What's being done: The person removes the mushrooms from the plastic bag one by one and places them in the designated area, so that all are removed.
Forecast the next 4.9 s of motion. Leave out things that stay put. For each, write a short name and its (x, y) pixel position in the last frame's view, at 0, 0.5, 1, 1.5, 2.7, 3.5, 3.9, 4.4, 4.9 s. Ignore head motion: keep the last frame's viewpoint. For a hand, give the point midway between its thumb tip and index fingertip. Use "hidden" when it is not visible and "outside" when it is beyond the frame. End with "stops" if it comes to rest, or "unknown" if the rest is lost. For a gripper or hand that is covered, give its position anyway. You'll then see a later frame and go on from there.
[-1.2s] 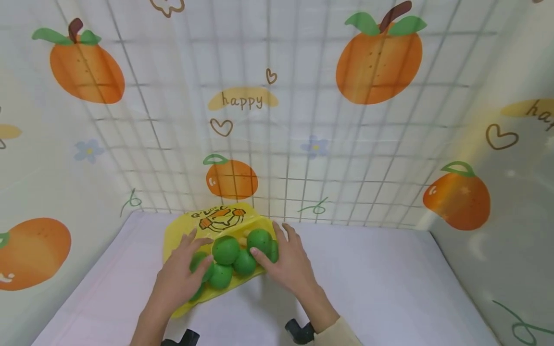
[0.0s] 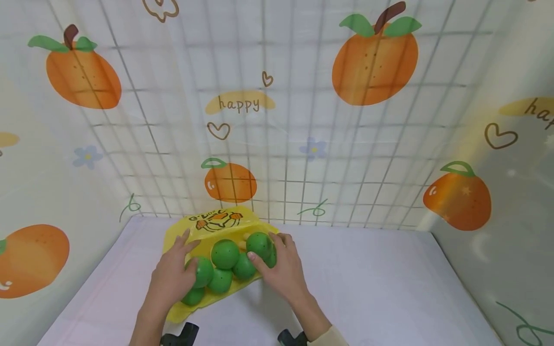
yellow plastic bag: (214, 241) (211, 239) (203, 239) (191, 239) (198, 242) (201, 242) (204, 241) stops
green-capped toy mushroom: (258, 245) (258, 245) (258, 245) (258, 245) (260, 244) (272, 239) (283, 235) (312, 226) (337, 224)
right hand: (278, 239) (277, 240) (276, 239) (277, 239) (281, 239) (294, 234) (306, 231) (335, 223) (359, 221)

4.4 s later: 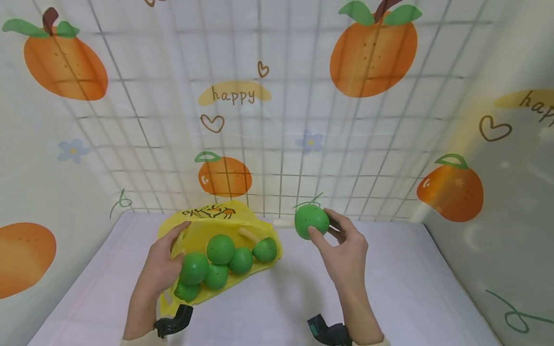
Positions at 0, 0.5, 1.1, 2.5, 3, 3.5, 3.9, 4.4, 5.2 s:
green-capped toy mushroom: (310, 220) (334, 218) (343, 226) (347, 245) stops
right hand: (333, 217) (356, 214) (365, 221) (373, 242) (375, 241) (382, 230) (373, 221) (346, 217) (307, 224)

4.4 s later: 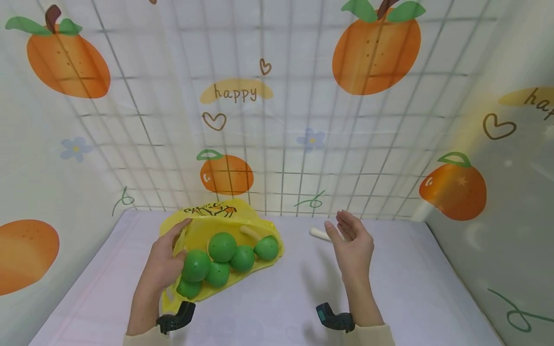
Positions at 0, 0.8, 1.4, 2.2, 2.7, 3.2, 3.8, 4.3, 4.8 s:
green-capped toy mushroom: (222, 247) (222, 247) (222, 247) (222, 247) (222, 247) (222, 246) (224, 245) (230, 243) (242, 239)
right hand: (348, 215) (309, 222) (285, 230) (253, 240) (247, 242) (246, 241) (249, 239) (255, 237) (266, 235)

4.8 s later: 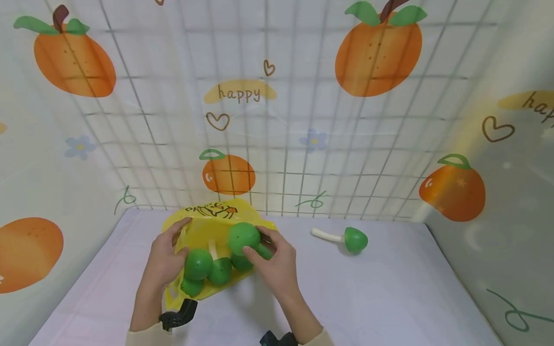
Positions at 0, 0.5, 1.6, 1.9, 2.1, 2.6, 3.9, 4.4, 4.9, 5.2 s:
green-capped toy mushroom: (244, 237) (262, 230) (328, 226) (334, 229) (335, 233) (341, 240) (346, 259) stops
right hand: (268, 234) (287, 226) (351, 223) (358, 226) (359, 229) (363, 236) (372, 254) (376, 248) (363, 225) (338, 223)

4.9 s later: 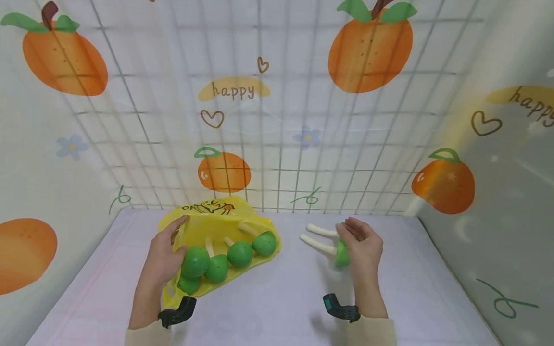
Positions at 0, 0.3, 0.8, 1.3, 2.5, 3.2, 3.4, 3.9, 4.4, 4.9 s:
green-capped toy mushroom: (196, 261) (196, 261) (196, 261) (196, 261) (194, 260) (194, 261) (197, 259) (209, 252) (232, 243) (258, 239)
right hand: (357, 220) (333, 218) (305, 220) (278, 223) (219, 249) (217, 252) (219, 250) (234, 244) (256, 235) (282, 233)

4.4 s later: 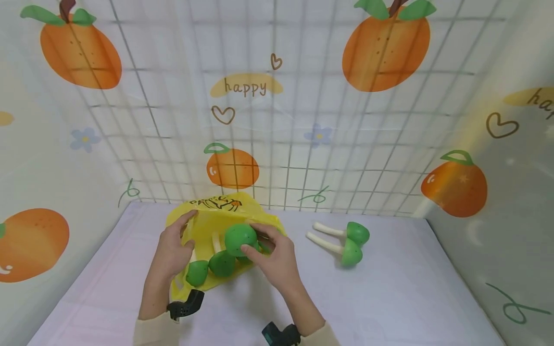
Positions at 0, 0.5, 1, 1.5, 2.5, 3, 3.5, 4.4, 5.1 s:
green-capped toy mushroom: (241, 239) (266, 237) (290, 236) (312, 244) (343, 264) (343, 272) (343, 277) (335, 283) (335, 283)
right hand: (265, 232) (291, 231) (315, 231) (337, 239) (366, 258) (368, 269) (367, 276) (370, 259) (330, 235)

